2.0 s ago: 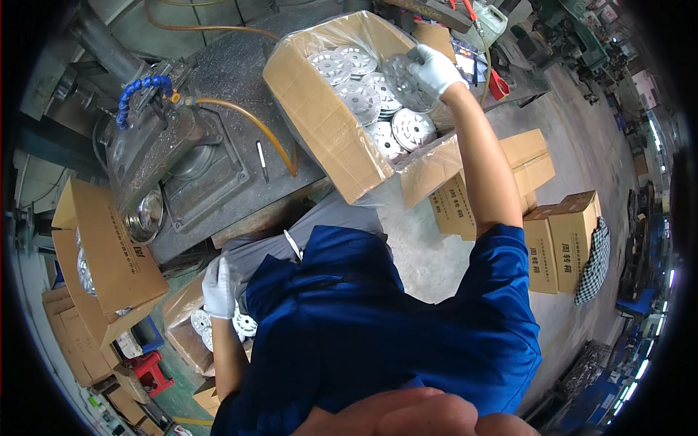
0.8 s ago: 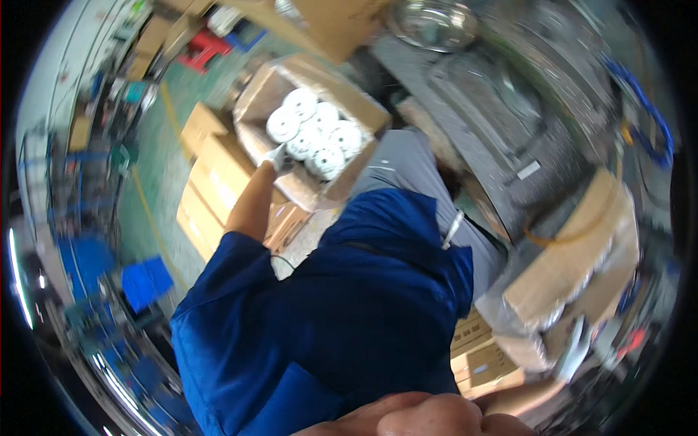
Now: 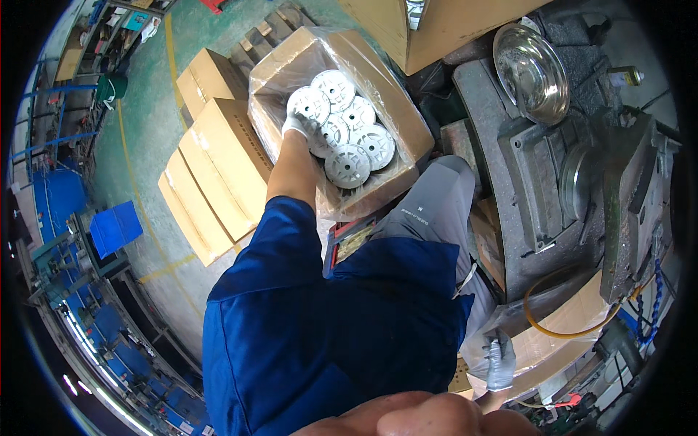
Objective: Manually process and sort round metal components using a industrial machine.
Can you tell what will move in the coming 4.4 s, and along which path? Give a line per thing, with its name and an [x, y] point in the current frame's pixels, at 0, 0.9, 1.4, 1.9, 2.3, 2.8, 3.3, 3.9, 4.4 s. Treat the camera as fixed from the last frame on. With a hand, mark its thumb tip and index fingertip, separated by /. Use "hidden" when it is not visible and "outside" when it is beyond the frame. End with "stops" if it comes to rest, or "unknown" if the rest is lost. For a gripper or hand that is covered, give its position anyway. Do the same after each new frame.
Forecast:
round silver metal disc: [309, 107] [464, 238] [531, 277] [551, 258] [600, 186] [622, 136] [628, 148] stops
left hand: [310, 106]/[306, 105] [431, 205]/[431, 209] [535, 280]/[529, 238] [566, 278]/[587, 211] [621, 209]/[622, 151] [644, 150]/[625, 102] [650, 167]/[624, 115] [648, 169]/[625, 118] [645, 165]/[626, 119]
right hand: [495, 340]/[497, 330] [475, 279]/[517, 268] [549, 299]/[543, 283] [554, 291]/[558, 269] [546, 286]/[549, 266] [484, 303]/[482, 296] [492, 299]/[493, 290] [486, 303]/[488, 295] [482, 299]/[484, 293]

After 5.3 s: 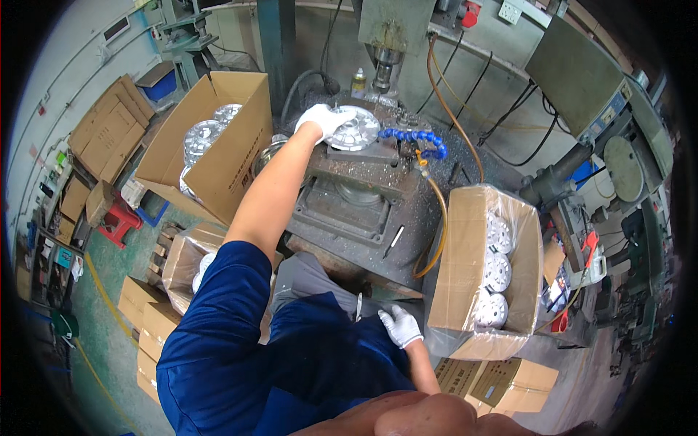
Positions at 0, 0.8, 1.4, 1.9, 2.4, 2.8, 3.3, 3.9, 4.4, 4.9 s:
round silver metal disc: [350, 128] [353, 129] [354, 130] [352, 130] [325, 122] [320, 109] [311, 101] [319, 300] [505, 246] [509, 239]
left hand: [353, 117]/[328, 117] [355, 118]/[330, 118] [355, 118]/[331, 117] [353, 119]/[328, 118] [333, 107]/[320, 113] [329, 97]/[317, 104] [305, 82]/[300, 86] [322, 266]/[338, 275] [295, 262]/[296, 270] [235, 293]/[233, 299]
right hand: [381, 313]/[389, 308] [381, 300]/[364, 302] [380, 300]/[364, 304] [380, 300]/[364, 304] [368, 295]/[352, 299] [368, 292]/[352, 293] [369, 292]/[353, 294] [354, 303]/[360, 283] [510, 252]/[507, 254] [516, 245]/[510, 247]

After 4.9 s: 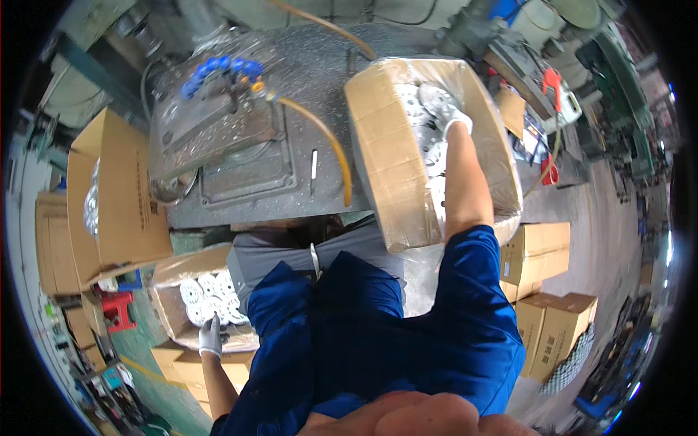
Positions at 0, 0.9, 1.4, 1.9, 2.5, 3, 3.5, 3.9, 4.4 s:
round silver metal disc: hidden [234, 311] [234, 311] [243, 312] [248, 313] [212, 308] [265, 233] [242, 236] [219, 237]
left hand: [215, 316]/[220, 319] [243, 312]/[245, 310] [248, 308]/[251, 307] [232, 314]/[233, 316] [244, 308]/[231, 311] [224, 308]/[217, 297] [242, 266]/[201, 235] [254, 237]/[230, 224] [222, 231]/[200, 223]
right hand: [452, 103]/[446, 107] [410, 209]/[418, 177] [417, 202]/[418, 181] [363, 238]/[359, 220] [346, 271]/[343, 258] [312, 267]/[308, 264] [293, 226]/[285, 202] [269, 249]/[263, 218] [267, 246]/[260, 234]

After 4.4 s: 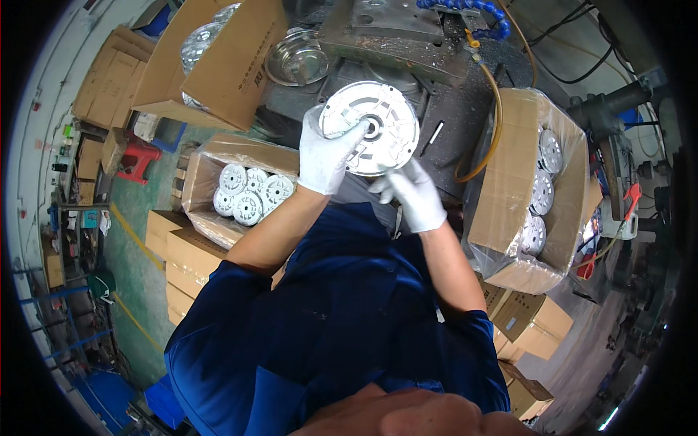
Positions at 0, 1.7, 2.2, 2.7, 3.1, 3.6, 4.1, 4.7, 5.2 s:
round silver metal disc: [369, 128] [377, 6] [378, 6] [378, 5] [377, 9] [378, 6] [377, 6] [356, 6] [371, 206]
left hand: [367, 126]/[339, 107] outside/[353, 3] [386, 0]/outside outside [383, 2]/[352, 0] outside/[354, 1] [383, 1]/outside outside [367, 159]/[385, 186]
right hand: [391, 169]/[384, 155] [419, 222]/[420, 216] [417, 229]/[423, 226] [415, 208]/[400, 210] [411, 211]/[397, 214] [410, 209]/[397, 211] [411, 208]/[396, 210] [419, 210]/[407, 210] [404, 208]/[409, 191]

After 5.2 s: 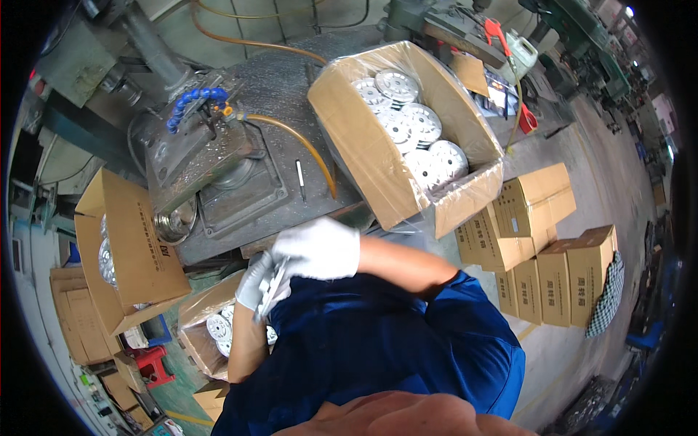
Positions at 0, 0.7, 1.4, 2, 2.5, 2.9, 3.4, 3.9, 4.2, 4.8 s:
round silver metal disc: [273, 288] [426, 121] stops
round silver metal disc: hidden hidden hidden [253, 335] [254, 331] [234, 319] [260, 254] [170, 147] [178, 137] [177, 137]
left hand: [254, 253]/[282, 259] [202, 316]/[215, 318] [250, 373]/[257, 371] [249, 335]/[257, 334] [251, 338]/[255, 332] [238, 330]/[236, 327] [250, 278]/[202, 258] [162, 144]/[146, 153] [167, 130]/[156, 147] [167, 129]/[156, 147]
right hand: [290, 272]/[282, 257] [435, 126]/[439, 132] [403, 130]/[409, 121] [430, 134]/[427, 122] [407, 161]/[404, 145] [326, 258]/[321, 242] [274, 255]/[263, 245] [320, 257]/[314, 250] [348, 245]/[345, 243] [349, 241]/[345, 237]

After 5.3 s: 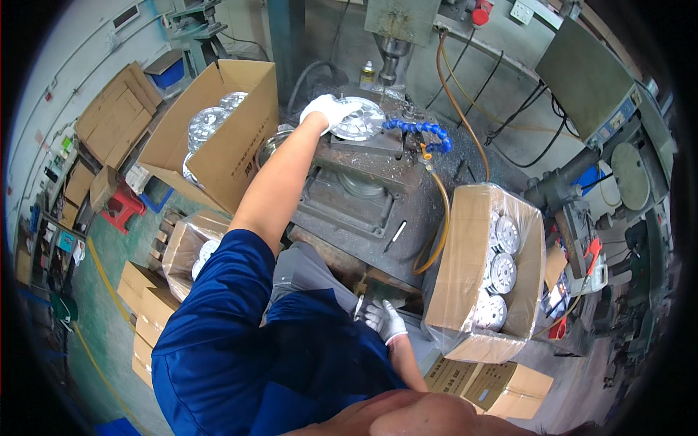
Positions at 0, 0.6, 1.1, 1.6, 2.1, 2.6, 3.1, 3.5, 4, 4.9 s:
round silver metal disc: [357, 119] [361, 120] [344, 117] [340, 117] [348, 119] [358, 114] [241, 187] [409, 291] [498, 314] [493, 317]
left hand: [360, 107]/[335, 105] [362, 109]/[337, 106] [348, 105]/[329, 104] [346, 105]/[330, 104] [350, 106]/[330, 107] [337, 96]/[331, 100] [272, 186]/[265, 174] [373, 259]/[376, 279] [230, 256]/[230, 264] [222, 291]/[222, 299]
right hand: [383, 302]/[371, 302] [383, 303]/[369, 304] [377, 299]/[364, 299] [376, 298]/[363, 299] [379, 299]/[367, 300] [386, 301]/[374, 302] [369, 318]/[374, 301] [435, 295]/[442, 279] [507, 300]/[510, 297] [485, 311]/[505, 286]

